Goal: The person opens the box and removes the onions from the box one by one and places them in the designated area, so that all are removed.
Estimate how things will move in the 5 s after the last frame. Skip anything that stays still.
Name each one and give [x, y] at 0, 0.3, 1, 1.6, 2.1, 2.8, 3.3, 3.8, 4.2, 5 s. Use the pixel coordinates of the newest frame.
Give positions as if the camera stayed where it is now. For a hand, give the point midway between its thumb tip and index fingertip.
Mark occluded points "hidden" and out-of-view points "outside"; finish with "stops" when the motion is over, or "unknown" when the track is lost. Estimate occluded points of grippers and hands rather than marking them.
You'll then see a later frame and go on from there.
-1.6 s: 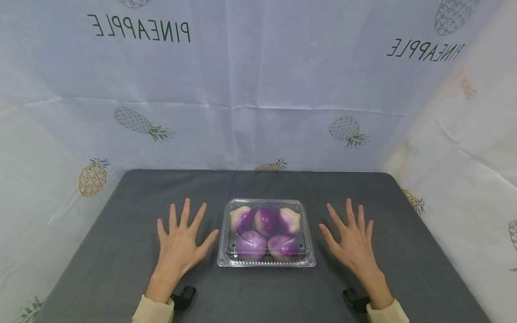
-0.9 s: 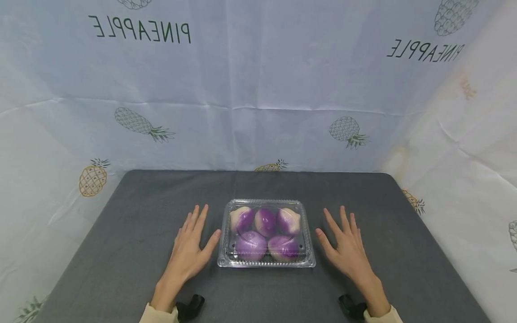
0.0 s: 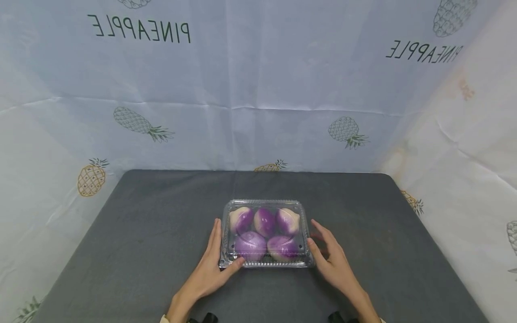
right hand: [312, 233] [306, 236] [296, 249] [297, 249] [296, 246] [303, 247] [302, 247] [301, 248] [298, 251] [298, 252]

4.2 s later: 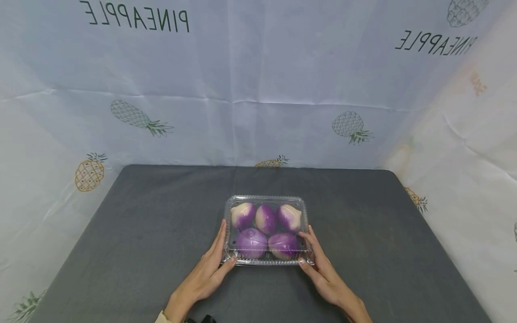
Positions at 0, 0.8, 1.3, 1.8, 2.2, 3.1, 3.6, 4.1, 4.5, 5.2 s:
right hand: [300, 249] [300, 250] [302, 248] [304, 248] [301, 252] [305, 250] [303, 255] [308, 256] [312, 253] [318, 240]

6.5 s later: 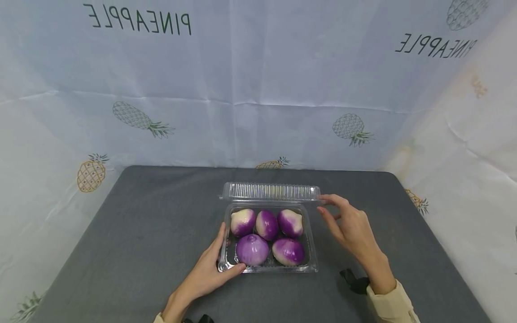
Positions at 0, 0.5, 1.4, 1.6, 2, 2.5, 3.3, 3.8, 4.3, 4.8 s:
right hand: [323, 205] [316, 184] [305, 184] [303, 185] [300, 187] [299, 193] [304, 196] [296, 212] [289, 227] [289, 230]

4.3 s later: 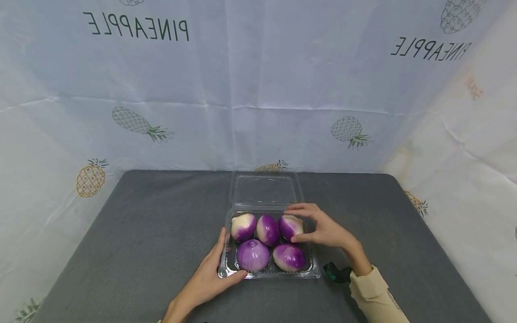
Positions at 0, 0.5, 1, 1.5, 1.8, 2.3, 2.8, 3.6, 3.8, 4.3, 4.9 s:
purple and white onion: [291, 228] [291, 229] [291, 228] [292, 228] [291, 225] [294, 231] [294, 232] [297, 220] [301, 216] [312, 211] [330, 211]
right hand: [289, 230] [288, 233] [288, 232] [287, 231] [288, 228] [291, 229] [288, 236] [297, 223] [302, 218] [317, 215] [332, 213]

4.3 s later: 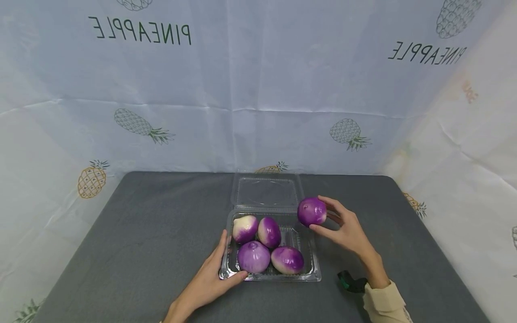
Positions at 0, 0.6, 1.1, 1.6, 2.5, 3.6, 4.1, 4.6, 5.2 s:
purple and white onion: [312, 212] [329, 212] [335, 215] [336, 218] stops
right hand: [317, 216] [332, 214] [337, 216] [338, 219] [337, 219] [337, 215] [319, 225] [306, 232] [291, 244]

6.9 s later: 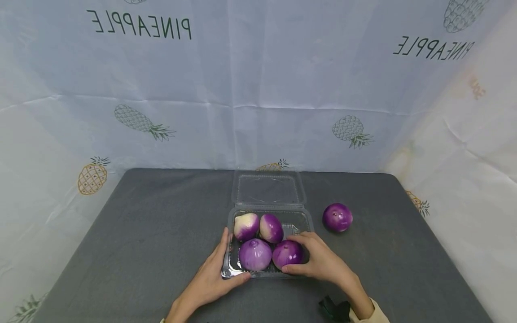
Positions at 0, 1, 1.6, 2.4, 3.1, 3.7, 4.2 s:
large purple onion: [288, 255] [293, 252] [301, 241] [320, 229] [339, 223] [359, 217] [368, 214]
right hand: [284, 258] [287, 255] [297, 243] [318, 232] [339, 227] [360, 219] [370, 216]

